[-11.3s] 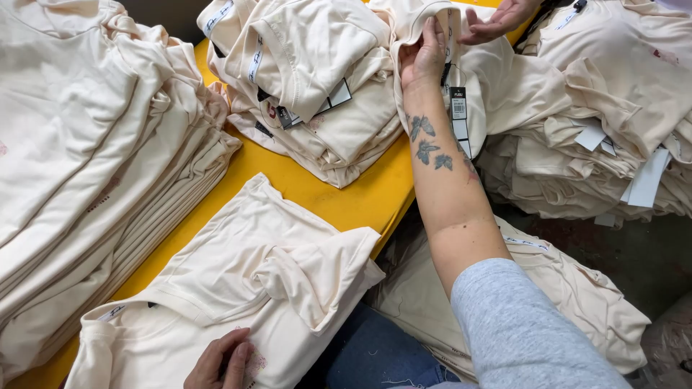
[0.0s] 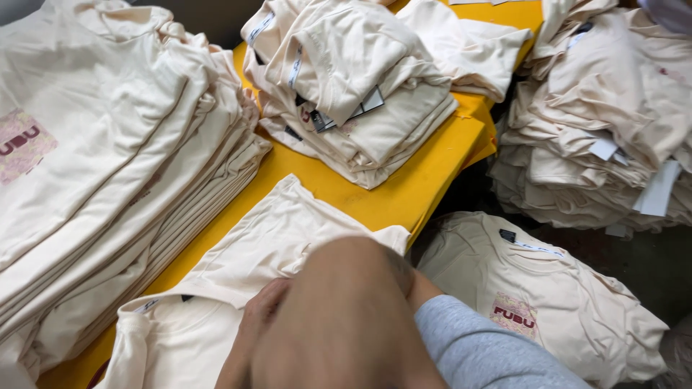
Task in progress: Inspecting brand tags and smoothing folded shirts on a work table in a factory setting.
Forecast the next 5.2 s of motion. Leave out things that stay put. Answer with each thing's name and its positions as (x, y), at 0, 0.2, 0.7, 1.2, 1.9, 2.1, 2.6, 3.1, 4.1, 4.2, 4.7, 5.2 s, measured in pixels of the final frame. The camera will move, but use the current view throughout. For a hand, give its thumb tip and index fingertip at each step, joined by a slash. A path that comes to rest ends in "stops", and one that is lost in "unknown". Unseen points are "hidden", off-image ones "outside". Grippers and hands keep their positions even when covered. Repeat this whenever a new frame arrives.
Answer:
cream T-shirt with hang tag: (562, 22) (562, 22) outside outside (585, 14) (585, 14) (585, 14) (585, 14) hidden hidden hidden hidden
left hand: (293, 308)/(305, 289) (302, 295)/(308, 289) (304, 293)/(311, 285) (307, 293)/(312, 285) (308, 295)/(313, 285) (308, 294)/(313, 284) (306, 295)/(309, 286) (310, 298)/(312, 292) stops
right hand: outside (397, 266)/(267, 192) outside (554, 9)/outside (464, 21)/outside (331, 72)/(327, 55) (145, 258)/(131, 252) (184, 255)/(176, 253) stops

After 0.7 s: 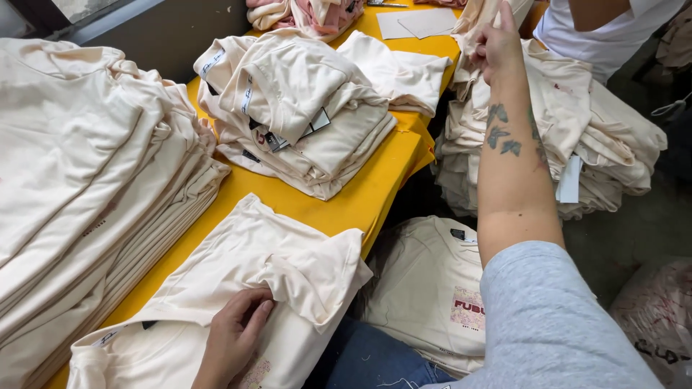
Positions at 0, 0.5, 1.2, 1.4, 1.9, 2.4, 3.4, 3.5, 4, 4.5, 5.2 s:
cream T-shirt with hang tag: (481, 27) (487, 26) (468, 44) (468, 44) (468, 44) (468, 44) hidden hidden hidden hidden hidden
right hand: (486, 31)/outside (460, 41)/(485, 20) (390, 52)/(396, 34) (280, 99)/(275, 84) (99, 288)/(83, 284) (143, 284)/(134, 283) stops

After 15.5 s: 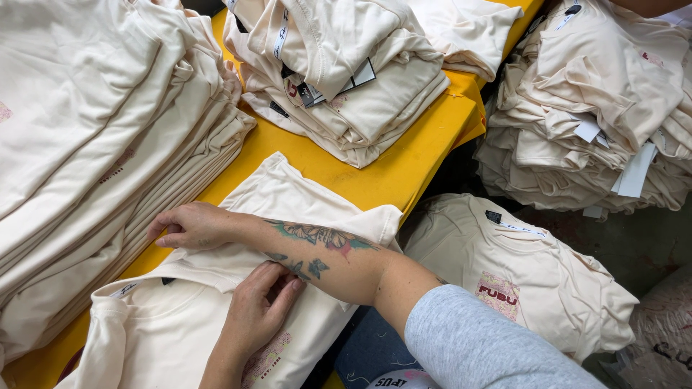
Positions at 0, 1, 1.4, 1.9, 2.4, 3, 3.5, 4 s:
right hand: (160, 242)/(150, 239) (159, 243)/(149, 240) (152, 171)/(130, 159) outside (557, 23)/(610, 10) (460, 49)/(475, 24) outside/(479, 3) unknown

